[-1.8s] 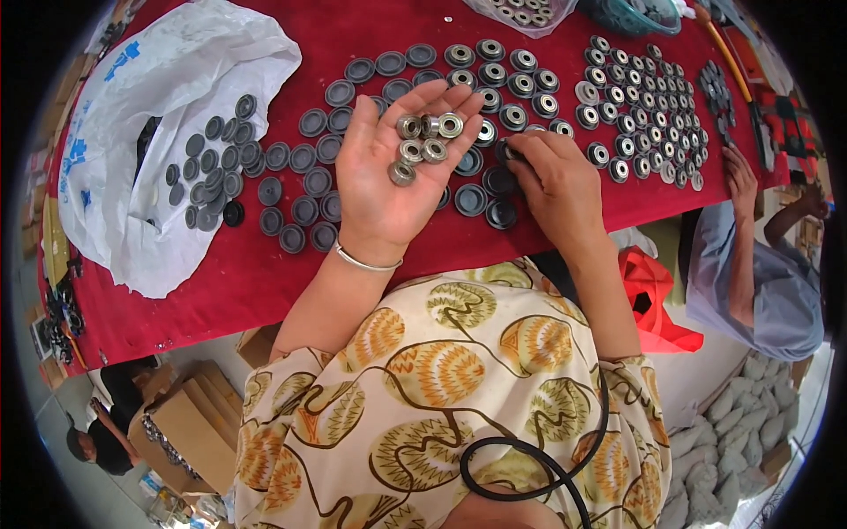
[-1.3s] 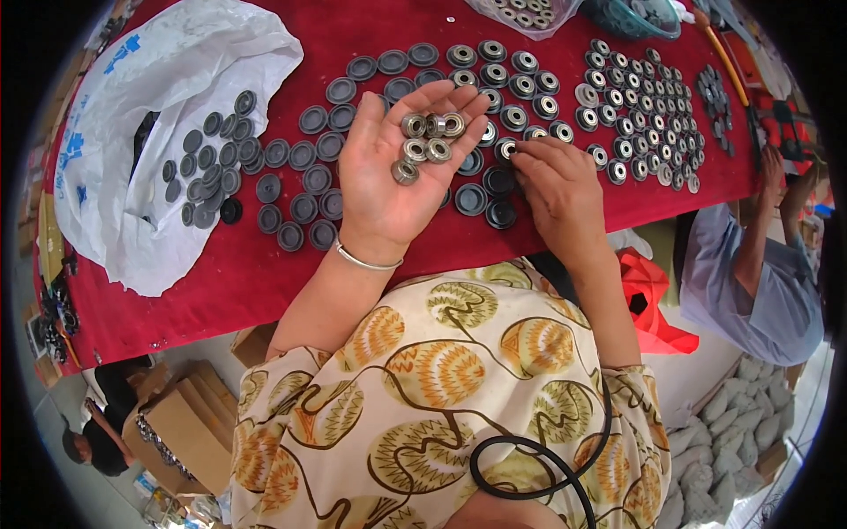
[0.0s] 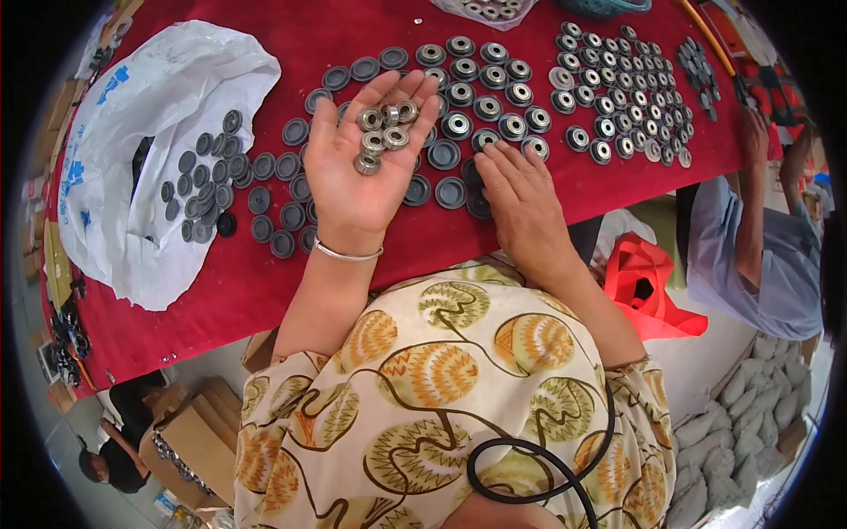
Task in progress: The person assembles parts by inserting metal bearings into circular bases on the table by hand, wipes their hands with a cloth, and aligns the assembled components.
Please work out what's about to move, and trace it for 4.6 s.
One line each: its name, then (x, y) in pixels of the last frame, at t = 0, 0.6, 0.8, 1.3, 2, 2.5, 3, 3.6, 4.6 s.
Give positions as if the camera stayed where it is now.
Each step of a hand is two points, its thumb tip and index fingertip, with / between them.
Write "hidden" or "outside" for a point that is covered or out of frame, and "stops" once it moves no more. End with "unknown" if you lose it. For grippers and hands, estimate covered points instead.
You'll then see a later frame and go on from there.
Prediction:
handful of metal bearings: (383, 134) (464, 187) (449, 175) (415, 155) (420, 156) (424, 162) (441, 167) (441, 183) (383, 194)
silver metal bearing: hidden (493, 181) (540, 164) (515, 175) (511, 172) (524, 171) stops
left hand: (322, 98)/(393, 76) (434, 118)/(511, 138) (420, 115)/(485, 130) (377, 105)/(437, 106) (377, 104)/(445, 101) (384, 107)/(451, 107) (404, 109)/(473, 119) (411, 114)/(488, 132) (351, 139)/(409, 145)
right hand: (496, 192)/(482, 158) (504, 191)/(503, 166) (542, 175)/(548, 149) (517, 185)/(517, 168) (527, 213)/(513, 181) (534, 221)/(525, 194) (522, 212)/(515, 177) (492, 178)/(485, 155) (495, 204)/(484, 180)

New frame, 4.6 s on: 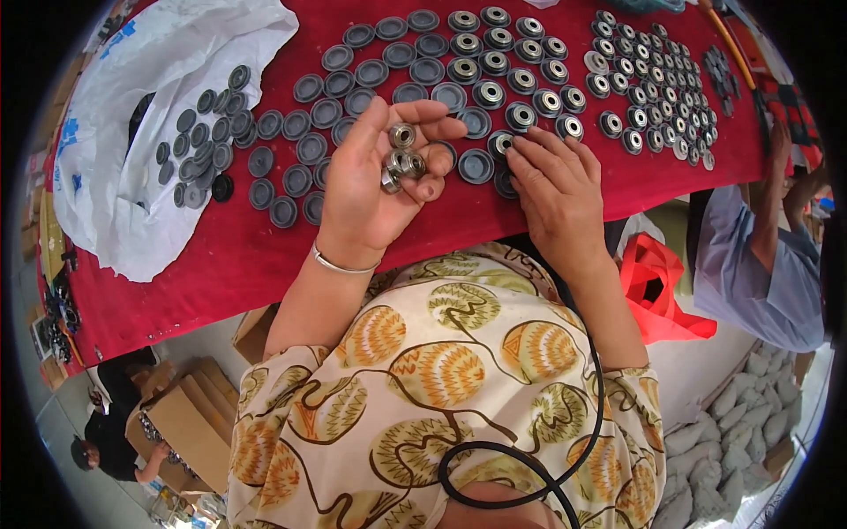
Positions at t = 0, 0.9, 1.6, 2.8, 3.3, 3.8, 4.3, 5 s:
handful of metal bearings: (401, 157) (433, 177) hidden (422, 187) (375, 169) (375, 165) (373, 161) (392, 183)
silver metal bearing: hidden (452, 178) (505, 183) hidden hidden hidden hidden hidden
left hand: (369, 95)/(436, 105) (398, 103)/(487, 117) unknown
right hand: (522, 182)/(513, 154) (466, 193)/(457, 162) (512, 197)/(513, 169) (481, 175)/(477, 153) (485, 175)/(481, 159) (487, 209)/(476, 176) (478, 211)/(473, 164) (418, 194)/(397, 178)

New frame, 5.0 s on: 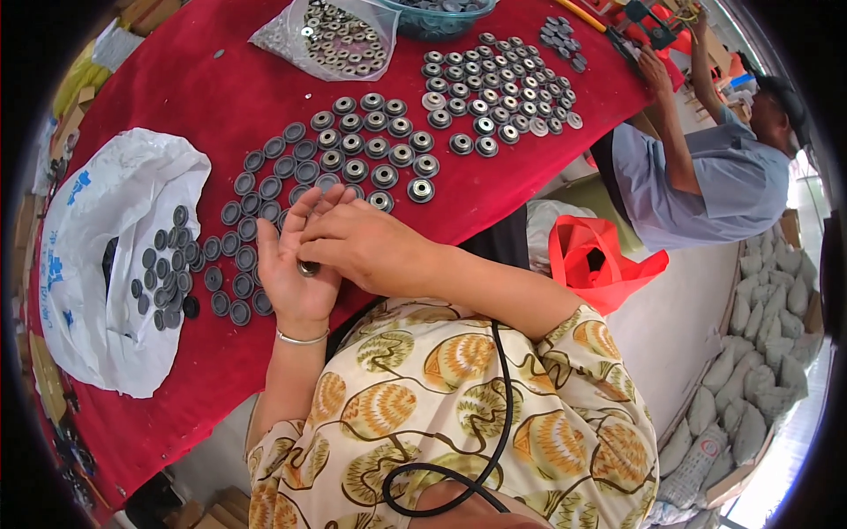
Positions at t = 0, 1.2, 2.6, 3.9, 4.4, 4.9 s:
silver metal bearing: hidden (292, 264) (327, 185) (319, 190) (330, 183) (330, 183)
left hand: (259, 217)/(318, 185) (247, 227)/(284, 198) (229, 239)/(270, 197) (242, 237)/(292, 210) (336, 351)/(369, 341) (283, 316)/(290, 309)
right hand: (328, 265)/(308, 258) (372, 199)/(347, 181) (348, 189)/(328, 176) (353, 204)/(338, 190) (443, 171)/(444, 142) (436, 178)/(438, 153)

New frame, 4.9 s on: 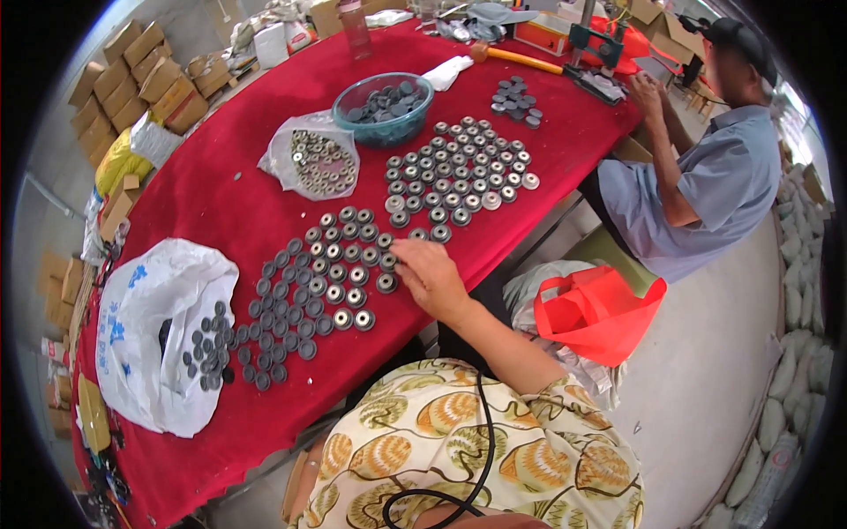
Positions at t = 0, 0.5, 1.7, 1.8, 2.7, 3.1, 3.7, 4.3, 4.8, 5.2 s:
crumpled white cloth: hidden hidden hidden hidden (310, 460) (348, 347) (393, 319) (250, 421) (250, 447) (251, 466)
left hand: (317, 393)/(324, 387) (319, 400)/(326, 394) (332, 456)/(337, 448) (333, 458)/(338, 450) (306, 460)/(310, 466) (353, 354)/(341, 324) (381, 331)/(379, 308) (201, 438)/(247, 470) (252, 521)/(302, 523) (227, 470)/(271, 474)
right hand: (402, 270)/(396, 249) (399, 274)/(394, 254) (404, 265)/(399, 252) (404, 265)/(399, 252) (409, 262)/(404, 247) (374, 349)/(354, 321) (422, 309)/(415, 302) (453, 331)/(423, 347) (448, 328)/(424, 333) (439, 321)/(416, 328)

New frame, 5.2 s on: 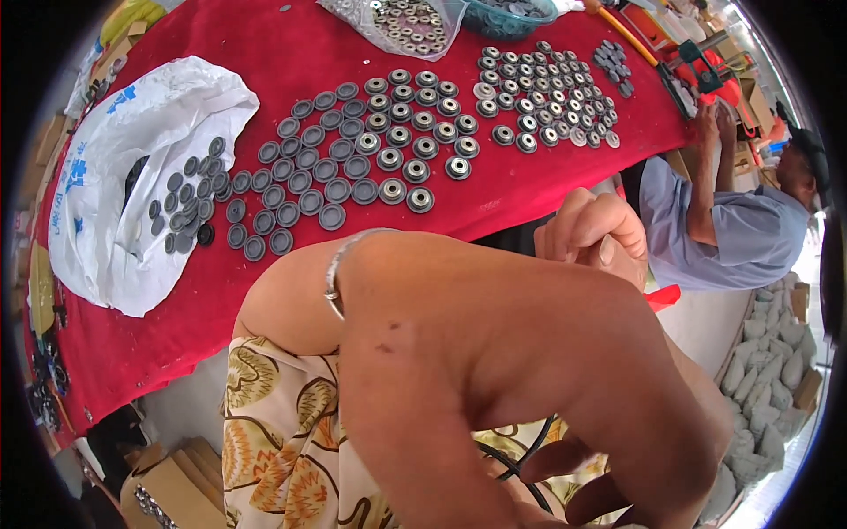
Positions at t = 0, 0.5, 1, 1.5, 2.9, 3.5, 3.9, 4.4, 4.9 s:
crumpled white cloth: (628, 499) outside (655, 424) (566, 453) (585, 486) (345, 358) (321, 340) hidden hidden
left hand: outside/(690, 481) (616, 497)/(683, 476) (657, 441)/(732, 433) (621, 471)/(683, 503) (542, 433)/(585, 400) (306, 346)/(307, 341) (326, 347)/(331, 345) (324, 325)/(327, 318) (311, 289)/(310, 287)
right hand: (610, 244)/(577, 241) (566, 214)/(541, 215) (564, 220)/(540, 218) (556, 222)/(534, 220) (554, 230)/(531, 225) (596, 225)/(569, 216) (603, 248)/(579, 237) (599, 247)/(574, 239) (575, 239)/(553, 233)

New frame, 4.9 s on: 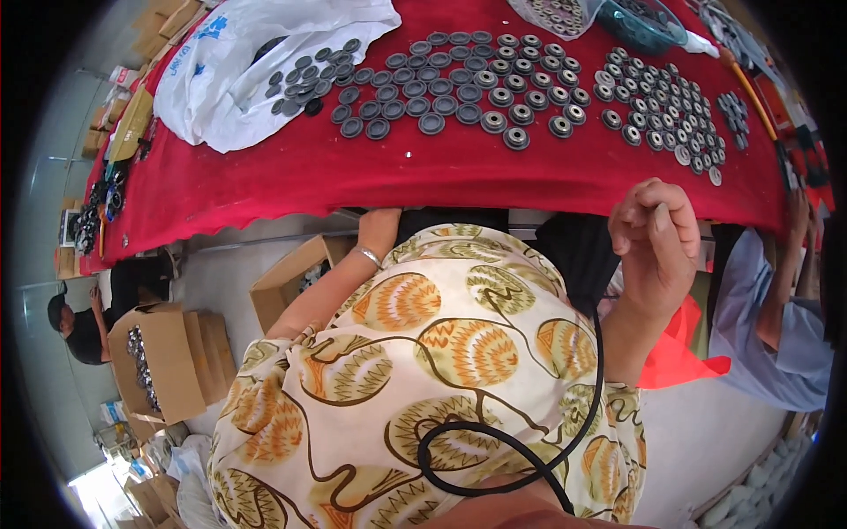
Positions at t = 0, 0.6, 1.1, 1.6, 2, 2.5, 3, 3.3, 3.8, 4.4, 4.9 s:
small handful of metal bearings: hidden hidden hidden hidden hidden hidden (560, 23) (534, 36) (459, 83) (454, 85) (453, 77)
left hand: (393, 218)/(393, 217) (391, 228)/(398, 218) (361, 249)/(374, 247) (463, 32)/(476, 33) (439, 52)/(450, 51) (450, 59)/(462, 59) (457, 60)/(472, 60) (443, 48)/(484, 59) (456, 60)/(479, 67) (457, 63)/(481, 67) (451, 58)/(473, 61)
right hand: (663, 214)/(643, 199) (632, 140)/(618, 128) (565, 34)/(577, 23) (544, 25)/(548, 8) (542, 28)/(550, 18) (553, 23)/(553, 18) (552, 15)/(566, 18) (478, 36)/(479, 34) (567, 50)/(585, 43) (551, 37)/(567, 35) (545, 24)/(559, 23)

